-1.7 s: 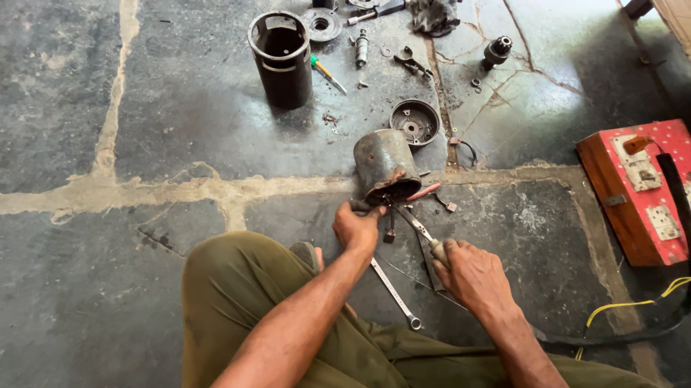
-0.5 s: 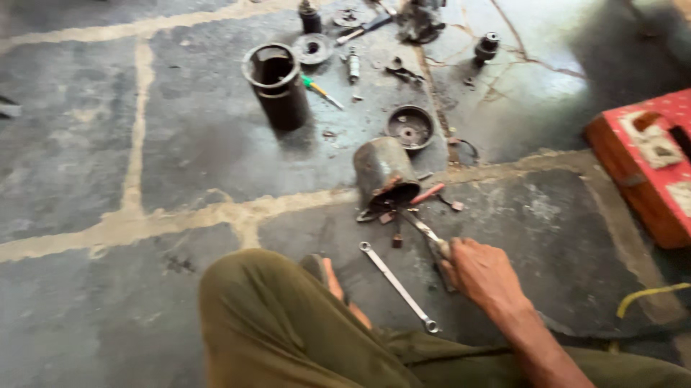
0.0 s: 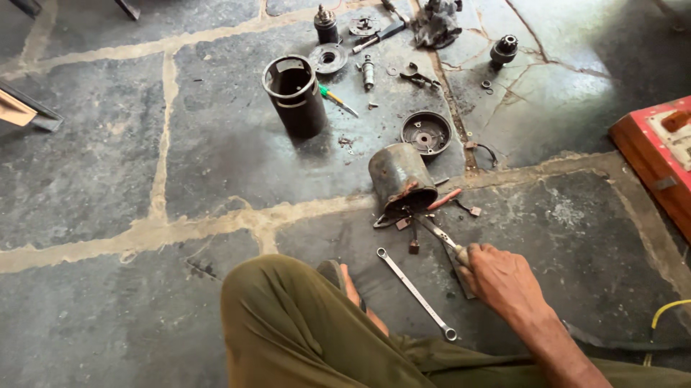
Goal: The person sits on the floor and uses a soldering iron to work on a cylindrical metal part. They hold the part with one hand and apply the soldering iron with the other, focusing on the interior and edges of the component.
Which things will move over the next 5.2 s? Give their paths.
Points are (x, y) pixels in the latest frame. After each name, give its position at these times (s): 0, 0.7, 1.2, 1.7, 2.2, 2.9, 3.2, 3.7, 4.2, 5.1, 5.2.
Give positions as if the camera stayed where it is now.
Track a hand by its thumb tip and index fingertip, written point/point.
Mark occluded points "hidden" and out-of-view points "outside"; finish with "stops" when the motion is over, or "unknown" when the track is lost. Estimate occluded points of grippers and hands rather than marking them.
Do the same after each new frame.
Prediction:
soldering iron with pale handle: (458, 250) (472, 249) (464, 241) (460, 239) (457, 238) stops
thin solder wire: hidden hidden (398, 313) (405, 292) (401, 291) (402, 291) (403, 291) (403, 290) (403, 292) hidden hidden
right hand: (465, 267)/(478, 257) (479, 265)/(493, 256) (468, 258)/(481, 252) (463, 255)/(476, 248) (459, 254)/(473, 247) stops

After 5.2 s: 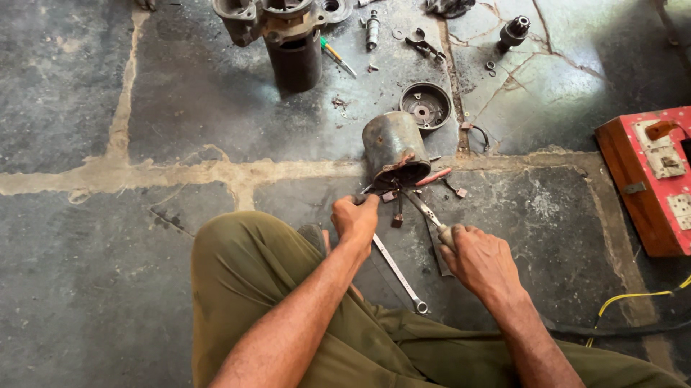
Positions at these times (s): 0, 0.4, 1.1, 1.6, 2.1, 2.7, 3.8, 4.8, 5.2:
left hand: (374, 196)/(369, 203) (376, 197)/(370, 203) (372, 186)/(360, 195) (375, 189)/(366, 193) (377, 191)/(368, 194) (377, 188)/(370, 191) (379, 187)/(372, 189) (390, 196)/(383, 194) (399, 206)/(392, 206)

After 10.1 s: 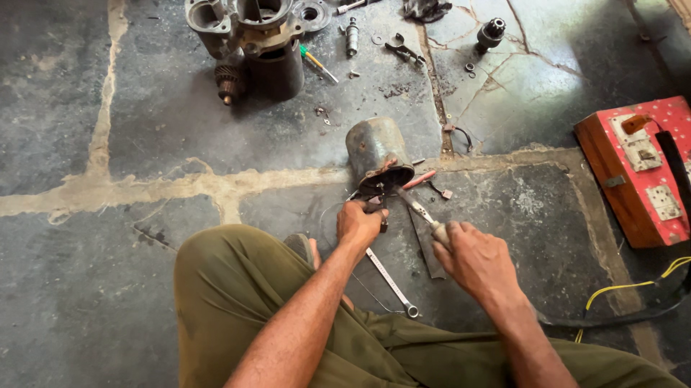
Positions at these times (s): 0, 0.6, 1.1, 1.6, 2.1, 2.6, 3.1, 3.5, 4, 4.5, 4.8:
soldering iron with pale handle: (436, 226) (432, 227) (433, 227) (438, 227) (434, 228) (434, 228) (441, 232) (449, 237) (449, 233) (428, 230) (438, 223)
grey cylindrical motor housing with wires: (379, 155) (380, 155) (382, 155) (382, 154) (381, 154) (380, 153) (386, 157) (409, 153) stops
left hand: (385, 212)/(378, 210) (387, 212)/(379, 210) (387, 212)/(379, 211) (387, 212)/(379, 210) (387, 211)/(381, 211) (388, 210)/(380, 209) (384, 206)/(376, 206) (350, 188)/(340, 187) unknown
right hand: (437, 244)/(453, 236) (433, 245)/(450, 238) (435, 244)/(451, 236) (440, 245)/(453, 232) (434, 244)/(449, 231) (432, 243)/(448, 237) (439, 247)/(455, 246) (442, 250)/(459, 252) (459, 253)/(464, 256) (438, 247)/(439, 244) (434, 241)/(450, 243)

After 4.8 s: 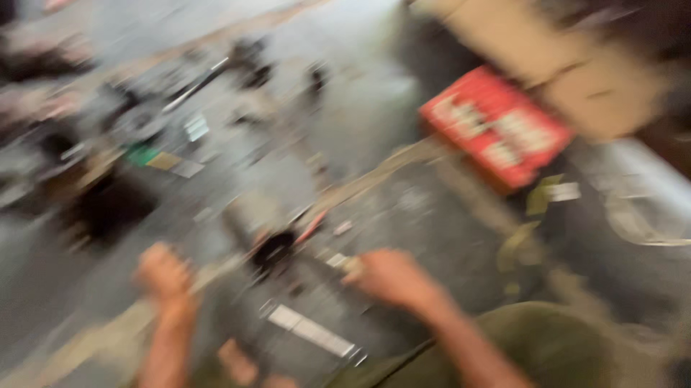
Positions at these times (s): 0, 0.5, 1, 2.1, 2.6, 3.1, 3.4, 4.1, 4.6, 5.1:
grey cylindrical motor housing with wires: (260, 230) (260, 230) (260, 230) (277, 231) (280, 232) (267, 228) stops
left hand: (157, 232)/(179, 253) (249, 287)/(230, 279) (250, 290)/(243, 283) (269, 282)/(272, 266) (270, 275)/(261, 273) (268, 268)/(259, 266) stops
right hand: (347, 285)/(367, 275) (352, 270)/(368, 261) (350, 278)/(365, 271) (348, 279)/(363, 272) (349, 280)/(364, 273) (347, 283)/(360, 275) (344, 285)/(357, 276) stops

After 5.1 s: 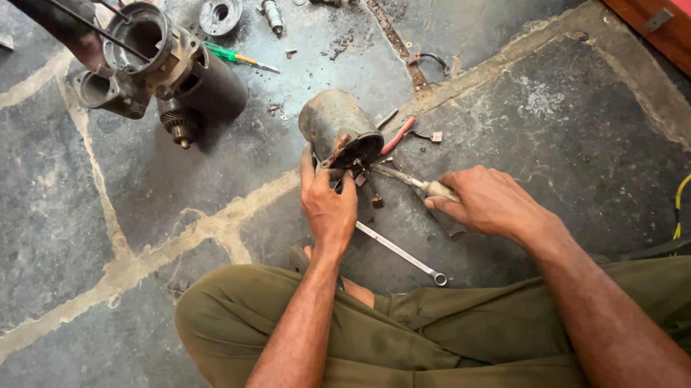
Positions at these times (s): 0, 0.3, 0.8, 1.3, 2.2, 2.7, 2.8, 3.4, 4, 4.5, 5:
left hand: (348, 173)/(340, 172) (349, 174)/(341, 175) (349, 172)/(341, 171) (353, 172)/(345, 169) (357, 171)/(348, 160) (354, 173)/(346, 168) (348, 183)/(340, 179) (344, 188)/(339, 180) (350, 174)/(339, 170) (352, 169)/(342, 166) (355, 170)/(345, 167)

